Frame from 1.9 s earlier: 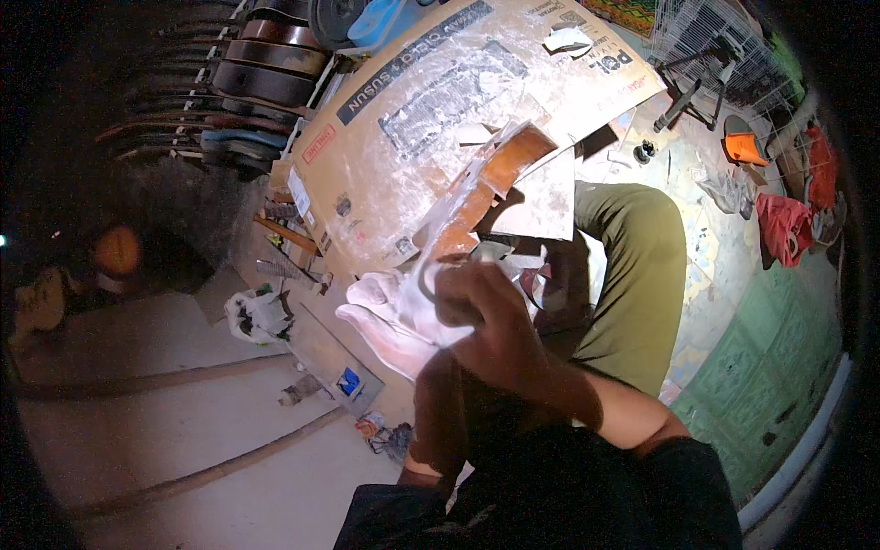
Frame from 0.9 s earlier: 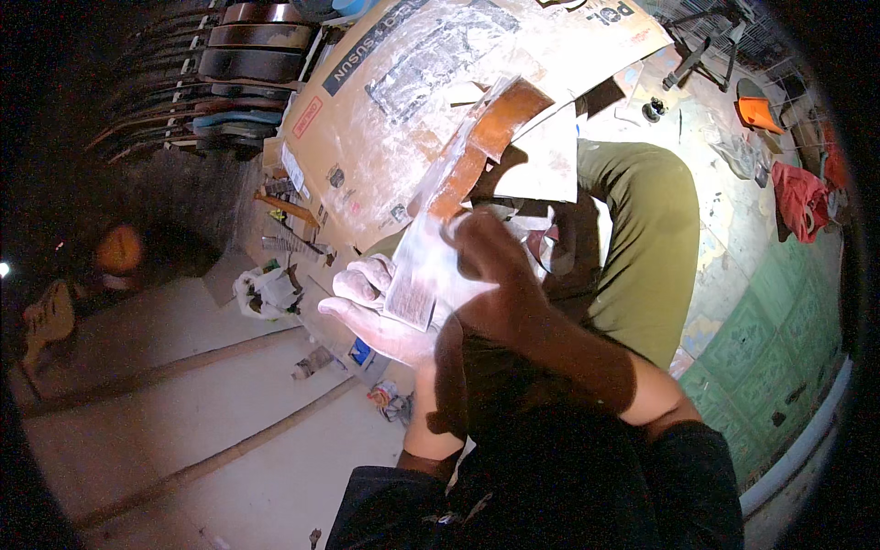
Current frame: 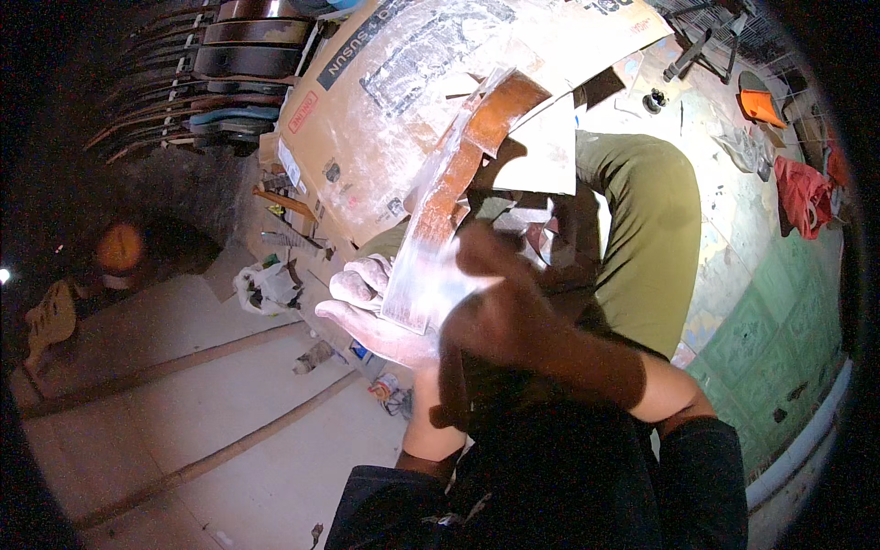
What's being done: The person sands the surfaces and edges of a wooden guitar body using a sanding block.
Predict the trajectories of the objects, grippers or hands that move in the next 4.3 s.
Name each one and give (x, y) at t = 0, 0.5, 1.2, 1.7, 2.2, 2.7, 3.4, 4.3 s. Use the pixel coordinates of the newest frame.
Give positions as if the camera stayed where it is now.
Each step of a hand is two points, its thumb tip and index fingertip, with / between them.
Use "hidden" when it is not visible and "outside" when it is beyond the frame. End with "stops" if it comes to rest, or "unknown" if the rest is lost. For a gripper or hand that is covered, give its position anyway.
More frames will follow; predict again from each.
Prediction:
wooden guitar body: (447, 186) (454, 181) (452, 186) (444, 176) hidden hidden (404, 168) (391, 167)
grey sanding block: (437, 282) (436, 239) (438, 242) (426, 232) (434, 219) (448, 223) (459, 214) (468, 238)
right hand: (450, 302)/(447, 248) (443, 279)/(442, 229) (442, 301)/(442, 250) (431, 283)/(434, 232) (435, 286)/(429, 237) (440, 263)/(449, 235) (462, 234)/(472, 192) (456, 263)/(462, 219)

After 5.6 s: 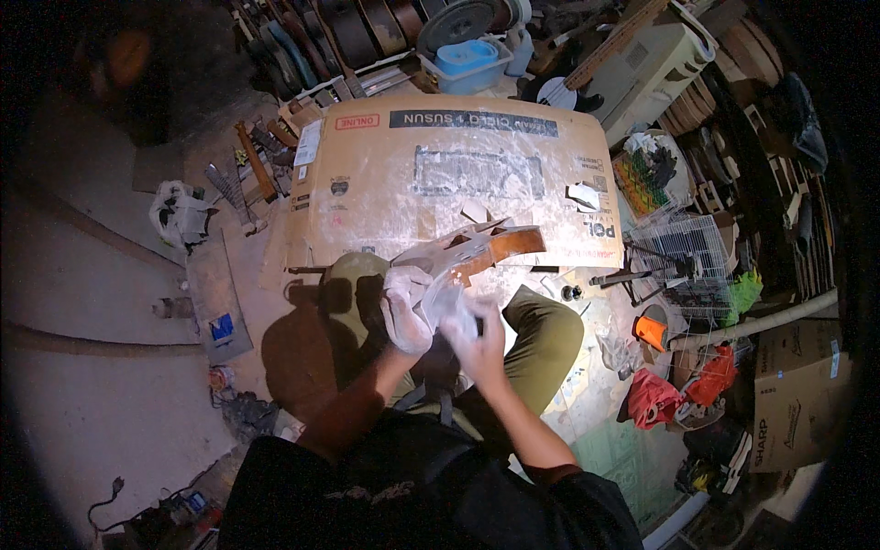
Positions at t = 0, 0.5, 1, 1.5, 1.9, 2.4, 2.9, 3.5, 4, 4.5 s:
wooden guitar body: (467, 254) (469, 254) (472, 253) (471, 252) (471, 254) (471, 252) (473, 253) (466, 249) (455, 226) (451, 225)
grey sanding block: (461, 311) (459, 317) (457, 313) (458, 293) (460, 310) (463, 298) (467, 299) (467, 282) (448, 258) (471, 276)
left hand: (391, 298)/(424, 279) (391, 294)/(423, 282) (397, 282)/(418, 279) (401, 292)/(409, 287) (409, 286)/(426, 273) (418, 298)/(422, 289) (410, 291)/(422, 283) (411, 274)/(417, 269) (394, 222)/(387, 207) (389, 215)/(379, 208)
right hand: (445, 325)/(462, 302) (445, 327)/(464, 306) (442, 326)/(459, 302) (447, 301)/(465, 281) (448, 314)/(466, 294) (447, 307)/(466, 289) (449, 311)/(467, 292) (459, 289)/(477, 264) (439, 266)/(459, 243) (462, 276)/(480, 279)

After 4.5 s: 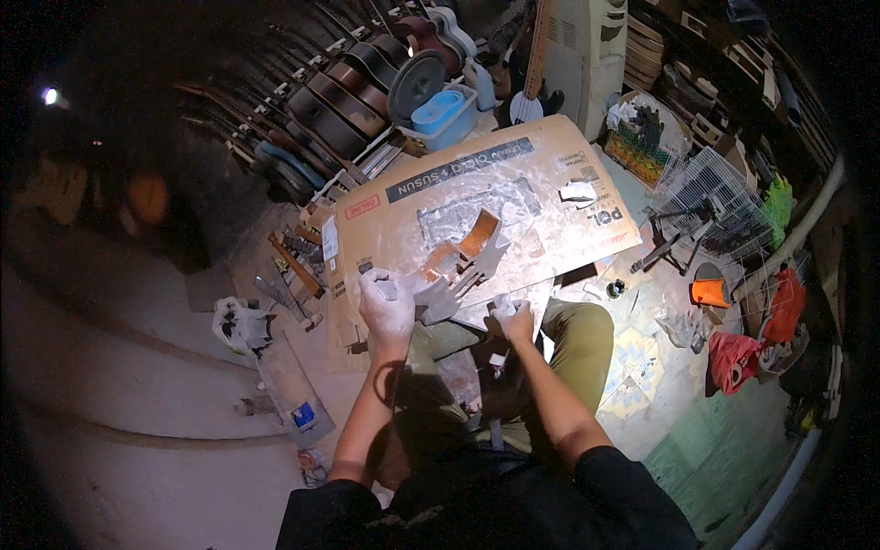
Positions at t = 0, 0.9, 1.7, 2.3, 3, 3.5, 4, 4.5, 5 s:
wooden guitar body: (447, 268) (459, 284) (466, 290) (466, 289) (478, 290) (465, 288) (470, 289) (471, 286) (457, 281)
pale sanding block: hidden (473, 321) (459, 325) (459, 333) (471, 331) (465, 329) (459, 331) (459, 334) (461, 316)
left hand: (393, 278)/(382, 275) (420, 347)/(421, 346) (419, 335)/(410, 326) (422, 335)/(416, 325) (438, 336)/(442, 330) (430, 343)/(433, 335) (438, 348)/(444, 336) (442, 354)/(438, 329) (431, 329)/(430, 324)
right hand: (494, 310)/(513, 307) (464, 338)/(469, 321) (458, 341)/(458, 319) (468, 347)/(454, 324) (480, 342)/(463, 322) (472, 344)/(456, 327) (472, 341)/(452, 324) (471, 355)/(449, 330) (472, 333)/(451, 309)

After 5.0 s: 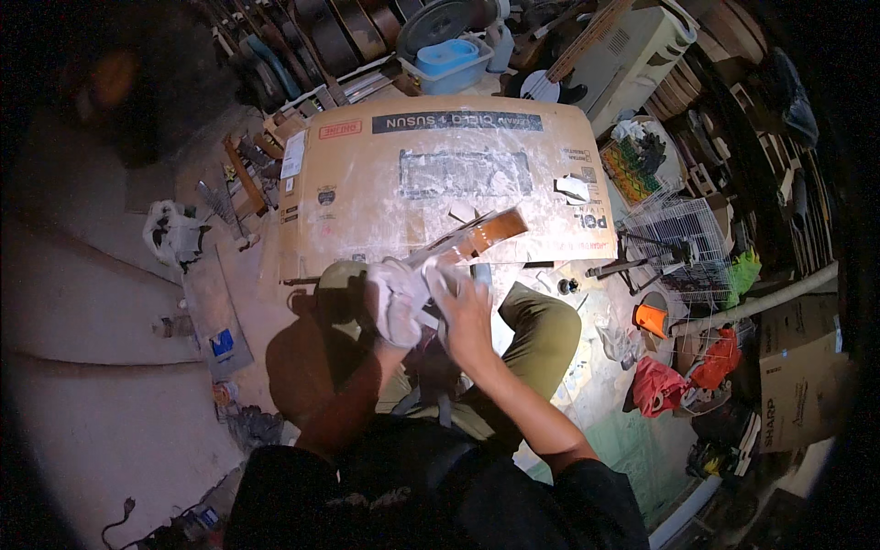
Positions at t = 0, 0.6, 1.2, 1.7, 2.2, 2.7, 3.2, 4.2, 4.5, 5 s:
wooden guitar body: (454, 247) (431, 231) (408, 208) (404, 212) (433, 229) (459, 243) (471, 247) stops
pale sanding block: (436, 282) (444, 289) (481, 282) (462, 272) (483, 297) (445, 313) (451, 292) (454, 292) (450, 289) (468, 280)
small sandpaper sheet: hidden hidden (528, 233) (465, 263) (474, 281) (452, 287) (442, 274) (448, 281) (446, 279) (465, 272)
left hand: (414, 296)/(410, 288) (370, 228)/(362, 219) (405, 221)/(392, 213) (395, 239)/(380, 231) (384, 229)/(373, 211) (424, 269)/(411, 249) (424, 262)/(421, 257) (430, 272)/(427, 266) (427, 268)/(424, 265) (420, 258)/(413, 255)
right hand: (447, 306)/(432, 274) (453, 317)/(440, 290) (517, 235)/(519, 230) (458, 268)/(464, 258) (483, 292)/(486, 284) (465, 286)/(444, 291) (451, 304)/(449, 292) (439, 298)/(445, 277) (435, 297)/(447, 272) (457, 288)/(455, 275)

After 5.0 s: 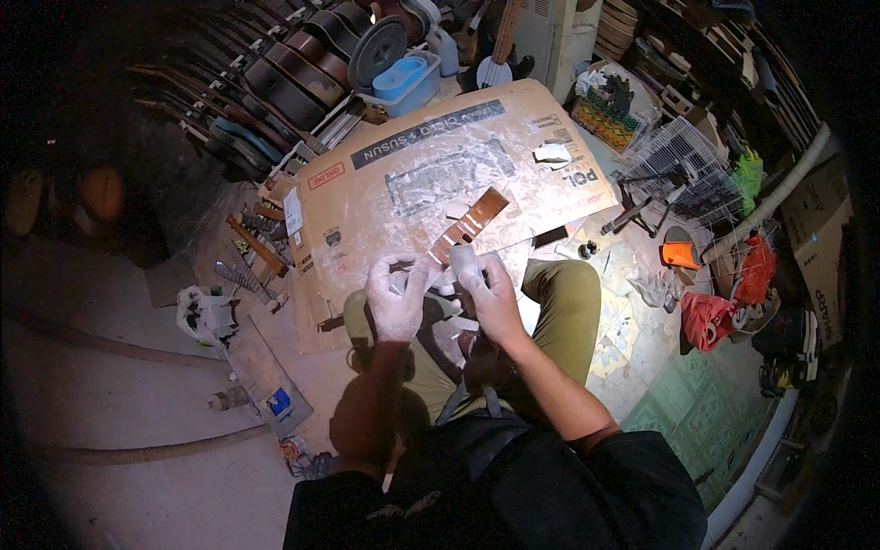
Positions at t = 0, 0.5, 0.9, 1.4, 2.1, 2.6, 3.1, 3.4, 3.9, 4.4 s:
pale sanding block: (465, 264) (432, 258) (426, 268) (423, 276) (416, 285) (427, 276) (433, 275) (427, 269) (415, 274) (413, 288)
small sandpaper sheet: (463, 260) (432, 256) (426, 268) (422, 277) (416, 286) (427, 275) (431, 274) (426, 268) (414, 273) (412, 288)
left hand: (417, 259)/(411, 260) (405, 260)/(408, 267) (377, 253)/(390, 259) (363, 273)/(383, 232) (362, 305)/(378, 234) (349, 280)/(380, 218) (345, 276)/(382, 211) (341, 269)/(373, 205) (340, 265)/(371, 203) (342, 281)/(373, 207)
right hand: (461, 276)/(457, 266) (455, 294)/(429, 261) (452, 299)/(423, 261) (431, 311)/(417, 282) (437, 308)/(418, 284) (447, 311)/(420, 278) (450, 307)/(423, 273) (437, 304)/(411, 269) (432, 305)/(410, 275) (431, 309)/(403, 279)

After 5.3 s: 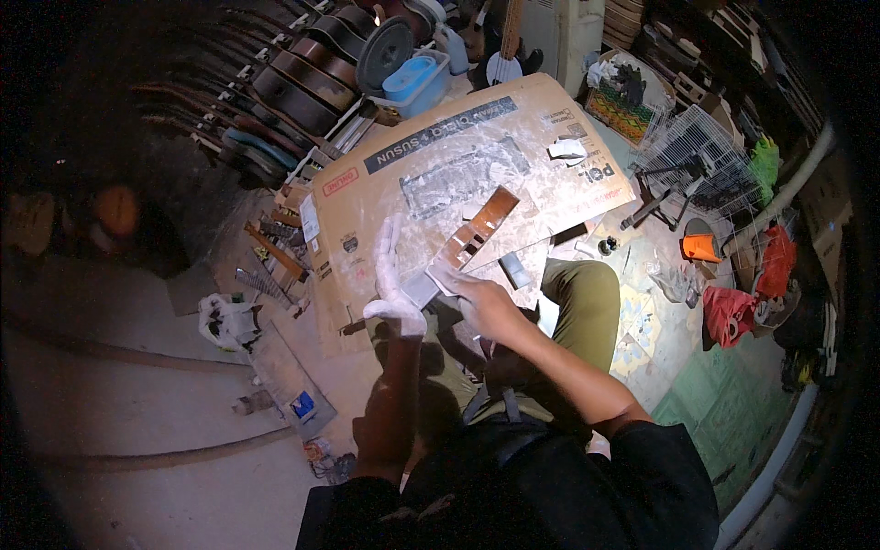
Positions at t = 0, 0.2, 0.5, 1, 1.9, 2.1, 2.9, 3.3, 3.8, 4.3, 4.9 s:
pale sanding block: (441, 279) (442, 280) (442, 276) (444, 278) (426, 305) (421, 309) (429, 306) (432, 300) (425, 294) (428, 288) (430, 303)
small sandpaper sheet: (441, 278) (441, 277) (442, 274) (443, 276) (424, 302) (421, 308) (428, 303) (431, 297) (424, 292) (426, 286) (429, 300)
left hand: (362, 312)/(384, 218) (360, 315)/(382, 219) (354, 310)/(379, 220) (378, 265)/(382, 227) unknown
right hand: (459, 307)/(433, 281) (456, 310)/(429, 277) (456, 316)/(426, 286) (458, 312)/(429, 280) (460, 315)/(430, 291) (452, 324)/(421, 299) (460, 319)/(431, 290) (461, 320)/(429, 293) (450, 318)/(421, 289) (451, 316)/(426, 286) (463, 319)/(436, 290)

